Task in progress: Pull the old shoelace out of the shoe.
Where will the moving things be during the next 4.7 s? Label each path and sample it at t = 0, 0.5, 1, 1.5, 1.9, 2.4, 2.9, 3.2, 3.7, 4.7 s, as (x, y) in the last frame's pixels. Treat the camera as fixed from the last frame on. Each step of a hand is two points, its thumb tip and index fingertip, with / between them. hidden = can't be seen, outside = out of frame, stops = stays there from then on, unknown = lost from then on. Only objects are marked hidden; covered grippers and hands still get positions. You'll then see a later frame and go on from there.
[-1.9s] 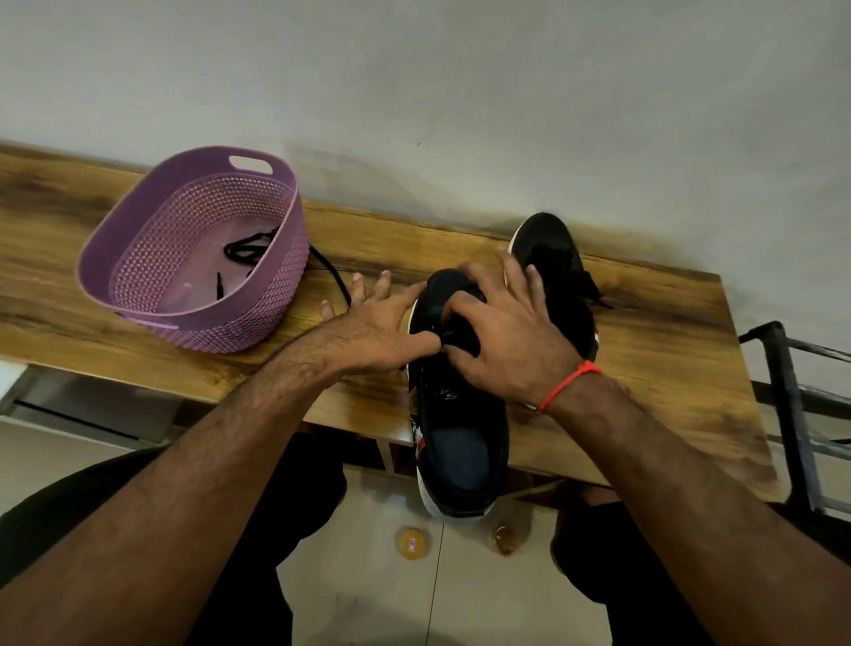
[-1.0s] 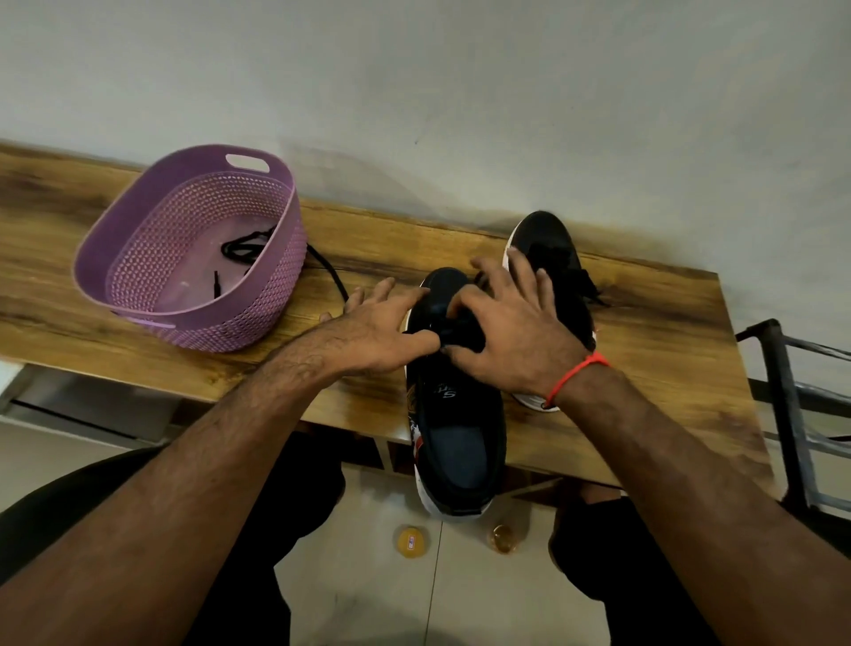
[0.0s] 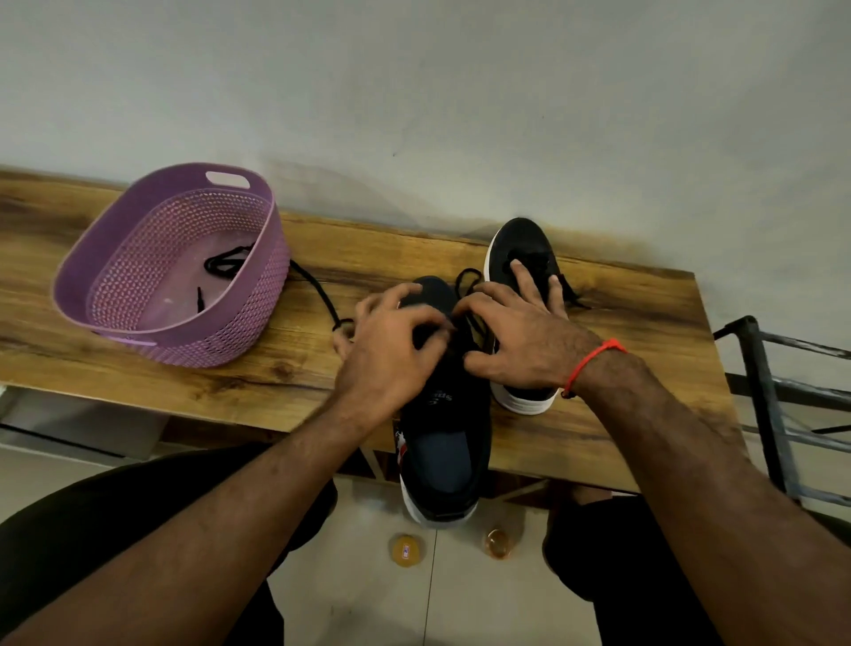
black shoelace: (448, 326) (445, 337) (362, 306) (446, 341) (361, 305) (397, 306) (413, 332) (428, 320) (416, 330) (472, 290)
left hand: (447, 327)/(451, 323) (455, 343)/(458, 317) (334, 264)/(331, 265) (455, 351)/(452, 326) (348, 259)/(345, 264) (422, 338)/(406, 318) (405, 342)/(411, 348) (411, 342)/(398, 313) (412, 345)/(415, 298) (413, 343)/(407, 291)
right hand: (462, 355)/(451, 307) (462, 356)/(459, 312) (461, 358)/(458, 313) (461, 359)/(459, 310) (461, 359)/(452, 321) (468, 362)/(449, 311) (425, 350)/(416, 315) (437, 313)/(444, 310) (415, 354)/(418, 317) (520, 234)/(520, 228)

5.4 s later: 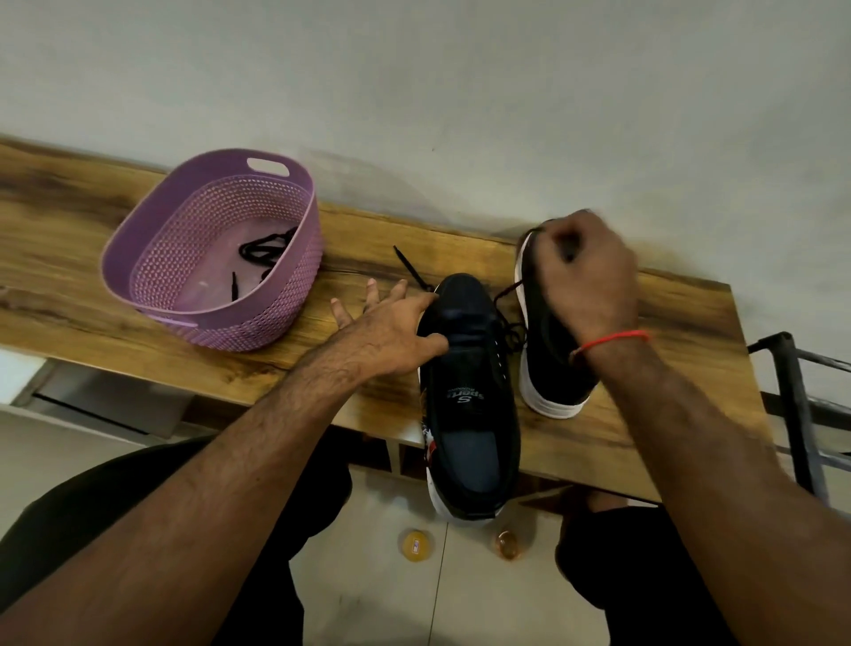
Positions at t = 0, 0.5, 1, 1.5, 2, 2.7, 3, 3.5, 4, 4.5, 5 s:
black shoelace: (505, 300) (470, 313) (471, 312) (463, 301) (444, 258) (483, 241) (503, 241) (456, 262) (462, 249) (449, 245) (479, 262)
left hand: (443, 340)/(438, 290) (440, 334)/(477, 301) (472, 332)/(471, 326) (486, 307)/(488, 300) (458, 227)/(468, 190) (462, 240)/(475, 203) (485, 323)/(508, 313) (459, 246)/(480, 254) (470, 234)/(494, 240) (451, 226)/(473, 228) (471, 306)/(493, 292)
right hand: (543, 234)/(538, 237) (480, 336)/(497, 311) (494, 330)/(482, 296) (492, 332)/(485, 285) (477, 328)/(472, 268) (463, 278)/(465, 295) (518, 205)/(503, 214) (481, 276)/(505, 227) (435, 294)/(425, 286) (451, 278)/(453, 291) (490, 239)/(474, 248)

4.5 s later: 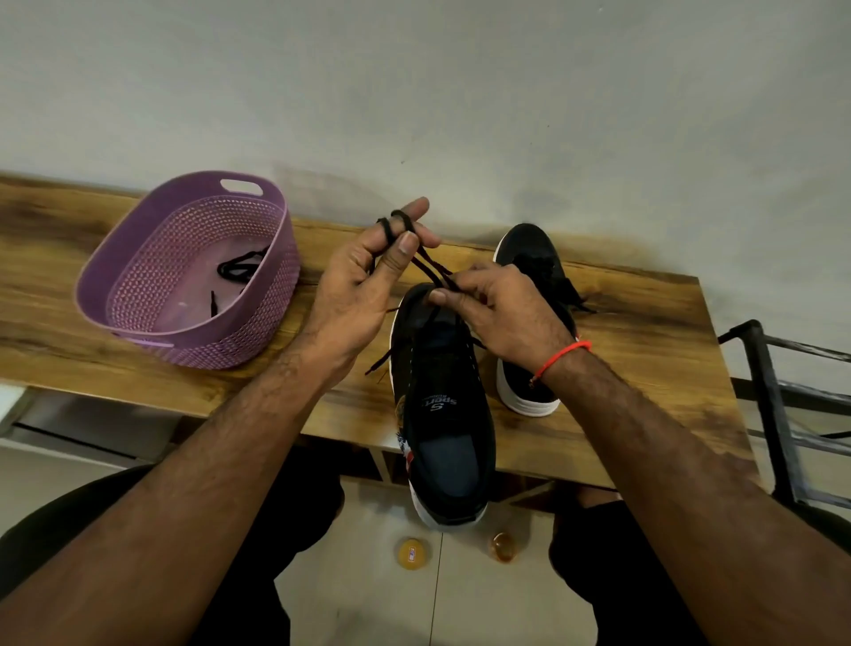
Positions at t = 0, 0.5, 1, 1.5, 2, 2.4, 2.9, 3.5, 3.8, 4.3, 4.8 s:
black shoelace: (418, 258) (449, 273) (467, 242) (447, 279) (446, 295) (404, 272) (438, 269) (413, 252) (458, 291) (461, 309) (448, 308)
left hand: (417, 241)/(438, 242) (445, 315)/(466, 300) (469, 315)/(490, 314) (406, 281)/(414, 298) (436, 296)/(449, 303) (381, 214)/(401, 219) (429, 247)/(467, 237) (371, 201)/(433, 205) (443, 241)/(490, 290) (450, 253)/(491, 306) (460, 264)/(474, 318)
right hand: (422, 291)/(425, 302) (457, 251)/(442, 260) (511, 198)/(484, 204) (498, 247)/(501, 270) (455, 287)/(443, 284) (435, 312)/(431, 323) (450, 296)/(445, 311) (444, 307)/(440, 332) (492, 234)/(489, 258) (498, 223)/(497, 257) (486, 244)/(487, 269)

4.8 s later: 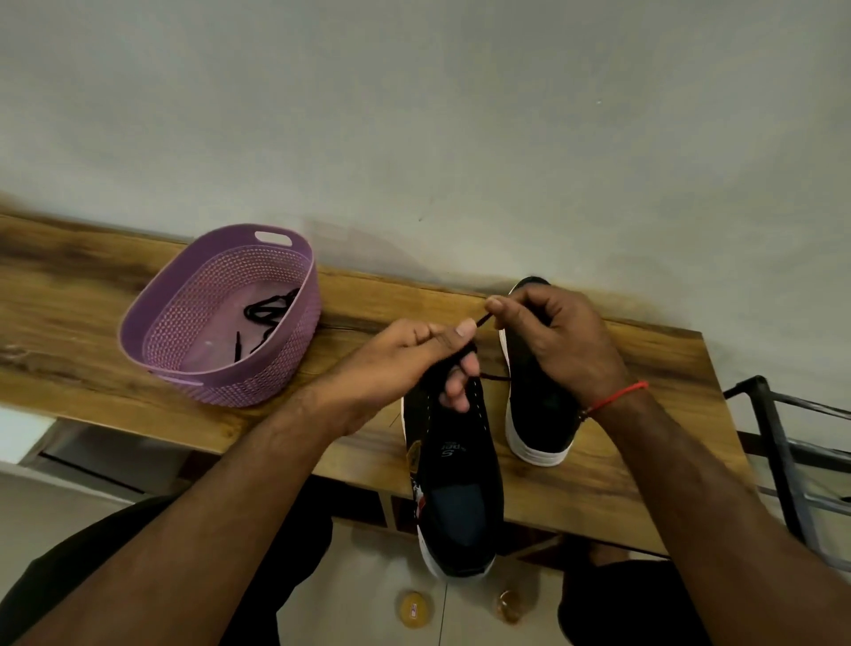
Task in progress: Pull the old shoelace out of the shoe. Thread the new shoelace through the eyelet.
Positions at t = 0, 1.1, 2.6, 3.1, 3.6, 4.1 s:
black sneaker with white sole: (452, 456) (452, 456) (452, 456) (454, 452) (453, 409) (446, 402)
black shoelace: (455, 357) (463, 356) (400, 343) (367, 358) (356, 360) (356, 360)
left hand: (467, 316)/(479, 366) (465, 331)/(481, 351) (390, 325)/(394, 328) (412, 354)/(385, 335) (433, 386)/(419, 329) (422, 375)/(428, 356)
right hand: (491, 299)/(492, 320) (457, 337)/(462, 356) (453, 343)/(452, 347) (447, 404)/(469, 371) (487, 358)/(494, 347) (552, 377)/(575, 369)

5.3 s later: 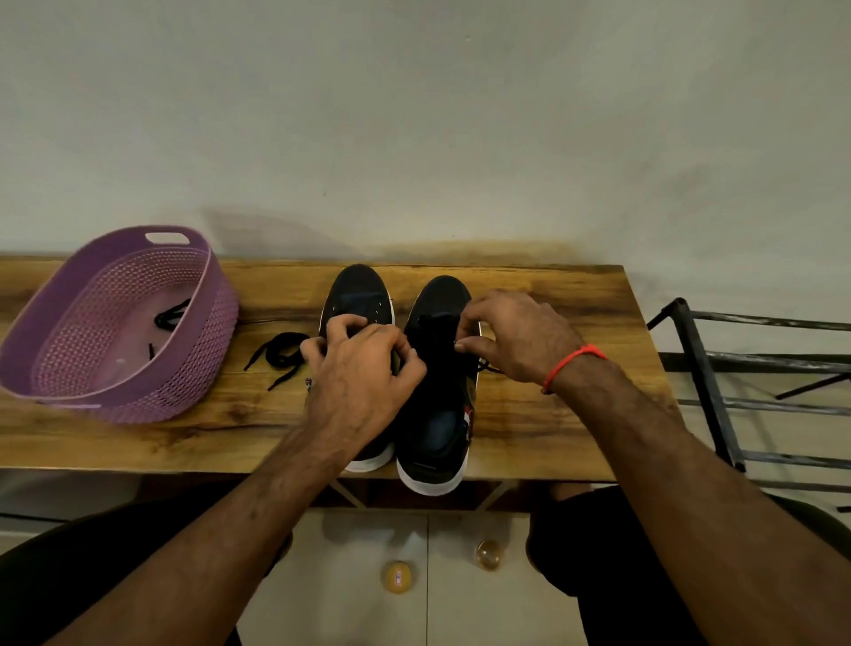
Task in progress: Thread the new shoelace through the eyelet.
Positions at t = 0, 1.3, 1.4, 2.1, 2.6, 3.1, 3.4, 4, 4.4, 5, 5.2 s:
black sneaker with white sole: (437, 385) (438, 391) (437, 391) (433, 392) (426, 400) stops
black shoelace: (449, 341) (449, 355) (453, 357) (468, 335) (493, 309) (431, 365) stops
left hand: (416, 351)/(407, 356) (426, 385)/(424, 311) (425, 396)/(420, 308) (415, 392)/(405, 298) (410, 398)/(404, 303) (421, 362)/(418, 357) (416, 363)/(408, 360) (396, 343)/(423, 334) (420, 369)/(426, 351) (418, 369)/(430, 363) (419, 368)/(431, 361)
right hand: (453, 344)/(461, 343) (466, 363)/(465, 358) (465, 359)/(469, 356) (518, 283)/(522, 285) (646, 220)/(648, 222) (456, 349)/(442, 325) (449, 352)/(419, 336) (453, 355)/(421, 338) (452, 349)/(443, 344) (451, 345)/(450, 348) (445, 392)/(452, 386)

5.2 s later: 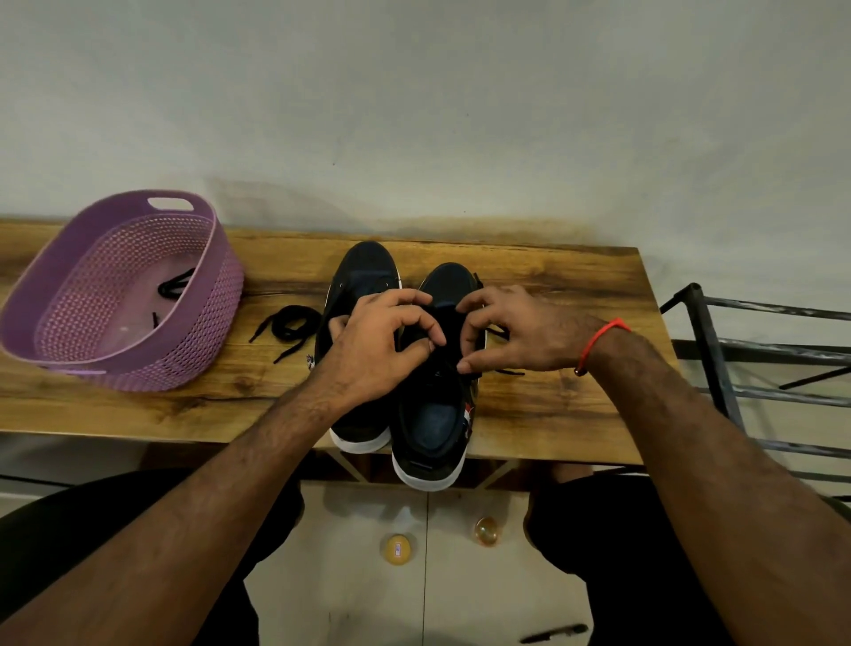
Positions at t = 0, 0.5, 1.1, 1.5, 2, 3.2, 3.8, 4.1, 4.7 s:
left hand: (434, 343)/(446, 337) (459, 353)/(468, 334) (448, 341)/(442, 325) (445, 320)/(452, 332) (425, 313)/(430, 327) (429, 321)/(434, 330) (453, 357)/(442, 303) (444, 383)/(422, 284) (433, 364)/(410, 280)
right hand: (459, 369)/(467, 363) (456, 319)/(458, 323) (460, 306)/(462, 307) (467, 307)/(454, 310) (445, 349)/(444, 333) (465, 351)/(477, 360) (461, 347)/(458, 342) (461, 321)/(464, 317) (474, 307)/(471, 302)

